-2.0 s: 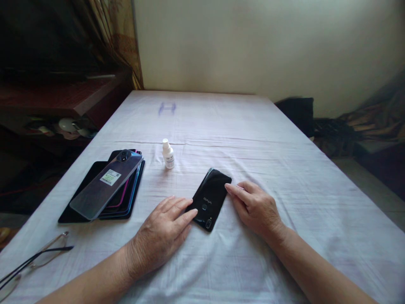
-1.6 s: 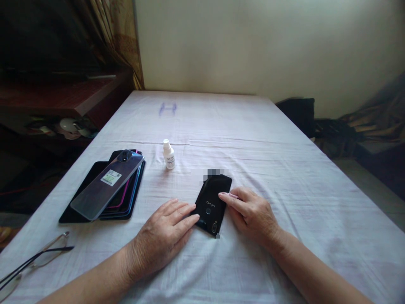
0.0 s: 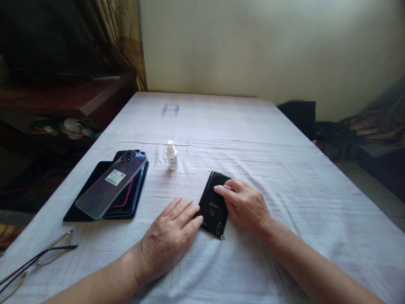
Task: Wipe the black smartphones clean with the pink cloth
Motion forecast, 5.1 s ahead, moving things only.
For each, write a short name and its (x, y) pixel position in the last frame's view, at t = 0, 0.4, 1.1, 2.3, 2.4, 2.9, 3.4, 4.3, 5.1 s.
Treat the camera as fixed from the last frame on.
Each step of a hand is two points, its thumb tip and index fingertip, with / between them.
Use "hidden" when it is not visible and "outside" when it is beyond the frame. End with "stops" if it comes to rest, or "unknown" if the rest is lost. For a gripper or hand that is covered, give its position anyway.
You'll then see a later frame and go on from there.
small pink cloth: (224, 187) (218, 195) (219, 192) (216, 188) (221, 187) (213, 194) (217, 180) (243, 192) (247, 190)
left hand: (195, 227)/(203, 220) (194, 227)/(203, 220) (195, 228)/(203, 221) (194, 227)/(203, 220) (194, 227)/(203, 220) (195, 227)/(203, 220) (195, 228)/(203, 221) (188, 206)/(201, 202) (201, 190)/(211, 185)
right hand: (225, 192)/(215, 189) (220, 200)/(210, 198) (221, 196)/(211, 194) (223, 190)/(213, 188) (223, 191)/(212, 189) (215, 198)/(204, 197) (218, 183)/(208, 183) (248, 194)/(237, 192) (249, 193)/(240, 189)

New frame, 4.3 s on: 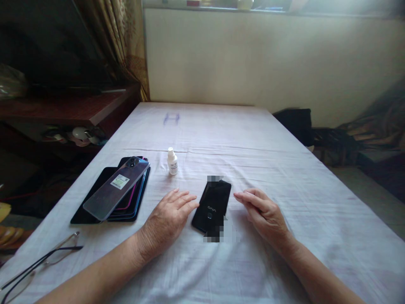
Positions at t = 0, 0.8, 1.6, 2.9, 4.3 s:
black Vivo smartphone: (212, 207) (206, 208) (199, 217) stops
small pink cloth: (239, 195) (243, 194) (232, 202) (218, 194) (221, 191)
left hand: (187, 209)/(200, 205) (200, 194)/(210, 189) (192, 239)/(190, 207) (188, 238)/(199, 214) (188, 238)/(199, 213)
right hand: (244, 198)/(234, 195) (244, 196)/(236, 193) (241, 206)/(228, 203) (226, 196)/(216, 194) (223, 194)/(212, 194)

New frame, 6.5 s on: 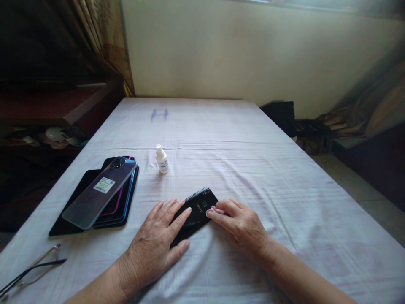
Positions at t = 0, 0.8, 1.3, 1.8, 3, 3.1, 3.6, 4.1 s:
small pink cloth: (215, 210) (215, 207) (216, 204) (217, 205) (206, 202) (206, 200) (215, 201) (210, 205)
right hand: (217, 214)/(207, 213) (218, 211)/(206, 210) (219, 208)/(208, 207) (220, 208)/(208, 208) (207, 205)/(198, 204) (207, 204)/(198, 202) (216, 205)/(206, 203) (213, 209)/(202, 208)

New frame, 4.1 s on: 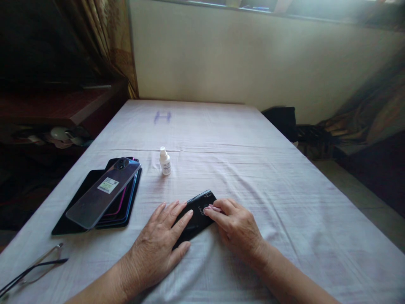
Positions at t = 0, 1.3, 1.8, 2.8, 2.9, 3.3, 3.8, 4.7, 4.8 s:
small pink cloth: (213, 209) (215, 209) (209, 203) (216, 208) (215, 210) (210, 200) (209, 206) (213, 195) (218, 194)
right hand: (215, 212)/(204, 211) (215, 214)/(205, 213) (209, 206)/(200, 205) (218, 213)/(208, 212) (217, 213)/(207, 214) (212, 205)/(201, 203) (211, 213)/(201, 210) (214, 199)/(203, 197) (219, 198)/(209, 196)

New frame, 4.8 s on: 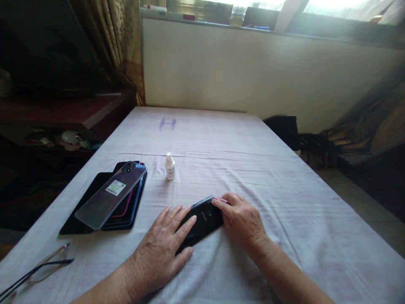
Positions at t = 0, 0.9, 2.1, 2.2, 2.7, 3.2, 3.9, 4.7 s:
black Vivo smartphone: (198, 222) (198, 222) (199, 221) (200, 221) (199, 220) (199, 221) (196, 204) (193, 201)
left hand: (185, 243)/(197, 218) (185, 242)/(197, 218) (185, 242)/(200, 227) (186, 242)/(200, 227) (188, 245)/(200, 226) (191, 240)/(194, 212) (187, 213)/(194, 207) (188, 206)/(188, 205)
right hand: (222, 204)/(212, 202) (226, 204)/(219, 202) (227, 208)/(215, 206) (228, 210)/(214, 207) (229, 210)/(216, 209) (229, 203)/(220, 200) (226, 200)/(217, 197) (216, 194)/(208, 196)

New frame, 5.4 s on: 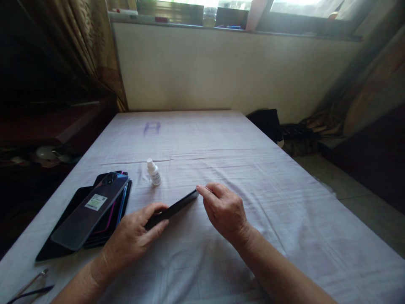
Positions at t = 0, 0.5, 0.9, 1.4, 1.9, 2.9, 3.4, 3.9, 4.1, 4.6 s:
black Vivo smartphone: (172, 210) (173, 216) (180, 213) (191, 202) (195, 201) (199, 196) (199, 200) (198, 204) (200, 207) (202, 208)
small pink cloth: (202, 188) (197, 195) (197, 198) (205, 192) (204, 197) (218, 183) (210, 193) (220, 196) (223, 197) (223, 201)
left hand: (167, 220)/(168, 210) (159, 233)/(168, 221) (167, 230)/(174, 218) (184, 214)/(186, 204) (194, 205)/(195, 197) (195, 204)/(200, 198) (195, 206)/(197, 201) (193, 212)/(196, 205) (194, 213)/(196, 206) (194, 216)/(196, 207)
right hand: (206, 193)/(195, 187) (202, 199)/(190, 194) (204, 204)/(193, 198) (211, 201)/(199, 191) (212, 208)/(199, 197) (227, 192)/(213, 182) (219, 205)/(203, 193) (230, 201)/(218, 194) (233, 205)/(219, 203) (229, 206)/(220, 205)

